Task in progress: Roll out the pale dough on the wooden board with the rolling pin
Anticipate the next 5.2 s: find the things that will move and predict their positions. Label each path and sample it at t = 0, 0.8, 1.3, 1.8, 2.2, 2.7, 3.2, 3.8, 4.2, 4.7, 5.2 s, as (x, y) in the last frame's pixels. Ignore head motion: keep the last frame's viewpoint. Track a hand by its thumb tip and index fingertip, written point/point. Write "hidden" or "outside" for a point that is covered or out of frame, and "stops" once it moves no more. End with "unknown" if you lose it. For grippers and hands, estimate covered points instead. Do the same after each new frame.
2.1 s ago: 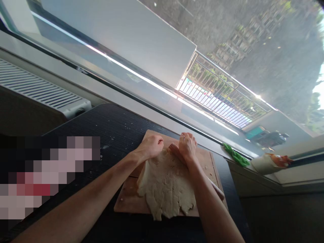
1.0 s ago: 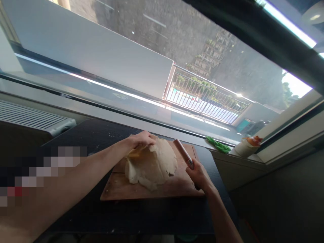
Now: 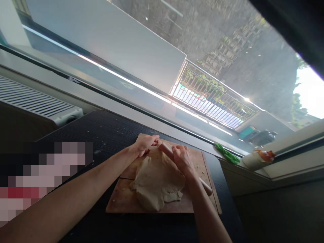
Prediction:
wooden rolling pin with red label: (184, 167) (183, 172) (184, 168) (185, 171) (184, 172) (185, 169) (179, 175) (184, 167) (183, 169) (181, 169) (179, 169)
right hand: (173, 149)/(173, 150) (168, 145)/(168, 145) (168, 141)/(170, 139) (172, 137)/(175, 135) (168, 140)/(170, 138) (165, 143)/(169, 142) (165, 141)/(163, 143) (165, 142)/(166, 144) (173, 137)/(171, 140) (174, 163)/(172, 161) (175, 164)/(174, 161)

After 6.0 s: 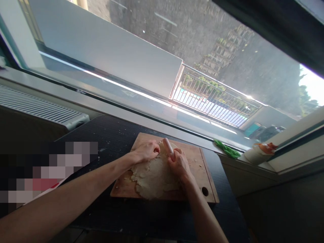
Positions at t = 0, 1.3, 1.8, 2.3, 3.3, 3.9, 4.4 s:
wooden rolling pin with red label: (177, 163) (175, 167) (177, 159) (177, 157) (174, 167) (172, 161) hidden
left hand: (158, 152)/(159, 154) (144, 137)/(149, 137) (144, 137)/(149, 137) (144, 138)/(149, 137) (143, 137)/(148, 137) (141, 137)/(146, 137) (140, 137)/(146, 136)
right hand: (171, 159)/(171, 156) (154, 149)/(155, 142) (156, 143)/(159, 136) (158, 139)/(161, 133) (149, 147)/(150, 140) (154, 147)/(156, 154) unknown

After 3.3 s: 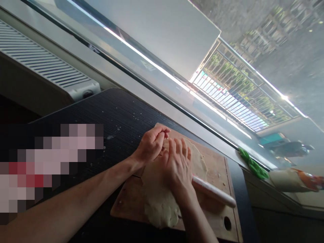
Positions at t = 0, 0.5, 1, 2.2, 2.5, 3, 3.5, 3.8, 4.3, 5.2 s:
wooden rolling pin with red label: (198, 184) (198, 175) hidden (193, 164) (196, 167) (198, 179) (202, 180) (203, 180) (200, 189) (195, 184)
left hand: (163, 131)/(169, 131) (161, 131)/(168, 131) (159, 130)/(167, 130) (159, 130)/(166, 129) (159, 130)/(166, 128) (160, 169)/(163, 162) (165, 150)/(166, 152) (163, 167)/(167, 167) (182, 144)/(184, 140) (184, 154)/(183, 143)
right hand: (169, 145)/(170, 134) (176, 149)/(176, 157) unknown

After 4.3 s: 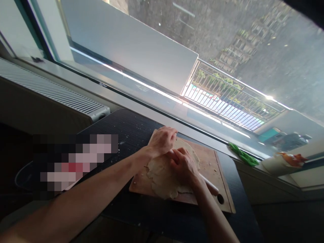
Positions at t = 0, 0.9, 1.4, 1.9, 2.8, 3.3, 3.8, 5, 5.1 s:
wooden rolling pin with red label: (192, 173) (190, 172) (193, 174) (192, 169) (192, 168) (193, 166) (193, 166) (192, 170) (192, 170)
left hand: (173, 140)/(175, 139) (177, 150)/(177, 144) (175, 152)/(176, 143) (179, 146)/(180, 139) (180, 144)/(180, 138) (182, 142)/(181, 137) (182, 142)/(181, 137) (167, 151)/(169, 150) (166, 152)/(167, 152)
right hand: (174, 162)/(172, 158) (196, 180)/(194, 169) (200, 182)/(198, 171) (203, 180)/(201, 170) (206, 185)/(204, 174) (208, 184)/(205, 174) (209, 184)/(206, 174) (207, 188)/(204, 177) (207, 188)/(204, 178)

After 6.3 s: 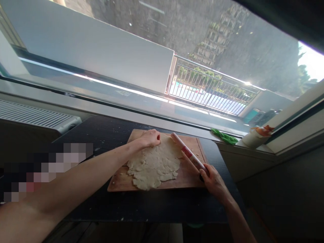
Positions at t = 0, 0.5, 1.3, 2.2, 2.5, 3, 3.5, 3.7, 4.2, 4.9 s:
wooden rolling pin with red label: (192, 157) (193, 158) (189, 157) (189, 157) (189, 157) (191, 154) (191, 154) (192, 155) (192, 154) (157, 156)
left hand: (160, 141)/(159, 141) (159, 140)/(160, 139) (129, 142)/(128, 143) (136, 141)/(139, 144) (140, 145)/(144, 145) (139, 155)/(141, 148) (133, 156)/(128, 158) (135, 158)/(130, 160) (138, 161)/(135, 151) (133, 144)/(136, 139)
right hand: (202, 170)/(200, 167) (203, 170)/(202, 163) (133, 160)/(134, 157) (142, 153)/(142, 155) (151, 155)/(149, 149) (191, 157)/(192, 154) (191, 157)/(192, 154) (192, 157)/(192, 153) (192, 157)/(193, 152) (163, 165)/(162, 161)

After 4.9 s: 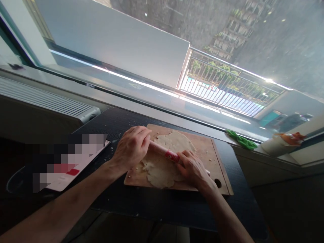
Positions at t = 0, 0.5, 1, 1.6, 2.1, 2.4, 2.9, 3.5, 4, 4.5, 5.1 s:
wooden rolling pin with red label: (175, 157) (175, 161) (179, 146) (178, 137) (175, 138) (175, 139) (175, 138) (175, 139) (175, 139) (175, 140) (175, 149)
left hand: (150, 142)/(153, 136) (160, 146)/(162, 138) (172, 137)/(170, 132) (177, 133)/(175, 132) (179, 134)/(177, 133) (178, 134)/(176, 133) (178, 134)/(176, 132) (179, 135)/(176, 133) (179, 134)/(175, 133) (177, 137)/(176, 135) (171, 144)/(172, 135)
right hand: (178, 166)/(177, 162) (171, 158)/(173, 147) (182, 142)/(183, 137) (188, 133)/(187, 132) (213, 159)/(208, 159) (208, 153)/(208, 155) (205, 153)/(208, 155) (213, 160)/(208, 161) (191, 155)/(185, 157) (198, 139)/(196, 142) (184, 152)/(188, 143)

